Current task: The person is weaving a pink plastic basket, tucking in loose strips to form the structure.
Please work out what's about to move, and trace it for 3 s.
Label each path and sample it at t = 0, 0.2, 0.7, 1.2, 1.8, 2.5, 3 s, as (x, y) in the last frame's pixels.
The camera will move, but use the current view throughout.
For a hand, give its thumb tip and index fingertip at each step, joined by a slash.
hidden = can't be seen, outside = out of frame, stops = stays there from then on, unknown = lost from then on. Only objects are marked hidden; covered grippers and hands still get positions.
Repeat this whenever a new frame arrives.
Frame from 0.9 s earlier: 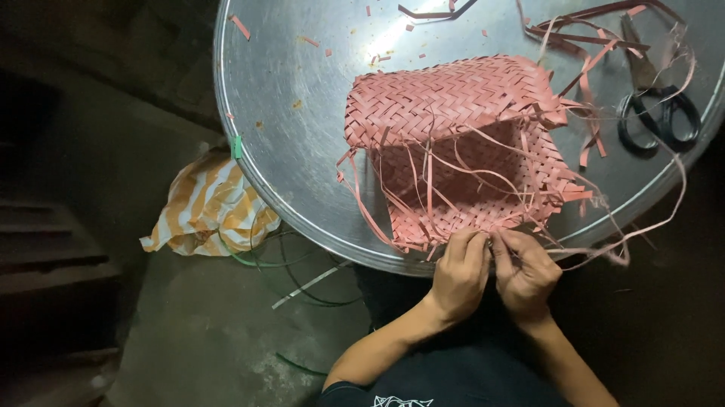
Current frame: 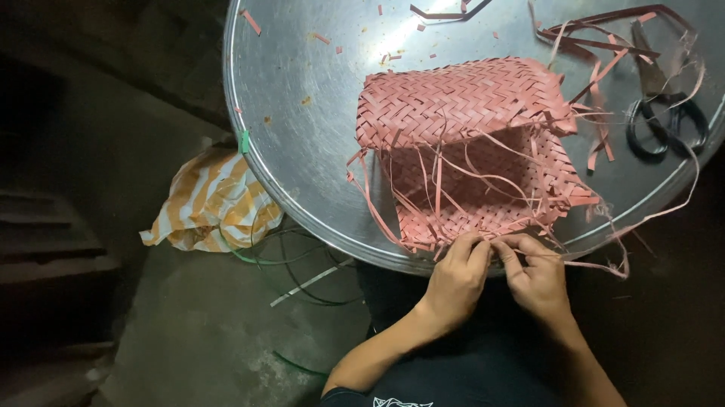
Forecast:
pink woven basket: (468, 155) (468, 155) (467, 157) (463, 157) (469, 150) (473, 146) (477, 93)
left hand: (489, 245)/(489, 240) (485, 247)/(486, 247) (478, 257)/(477, 260) (467, 259)/(463, 262) (464, 261)/(459, 263) (421, 187)/(415, 182) (445, 86)/(440, 26)
right hand: (495, 243)/(493, 244) (494, 244)/(492, 243) (477, 253)/(481, 241) (473, 261)/(470, 253) (512, 219)/(513, 220) (613, 191)/(614, 138) outside

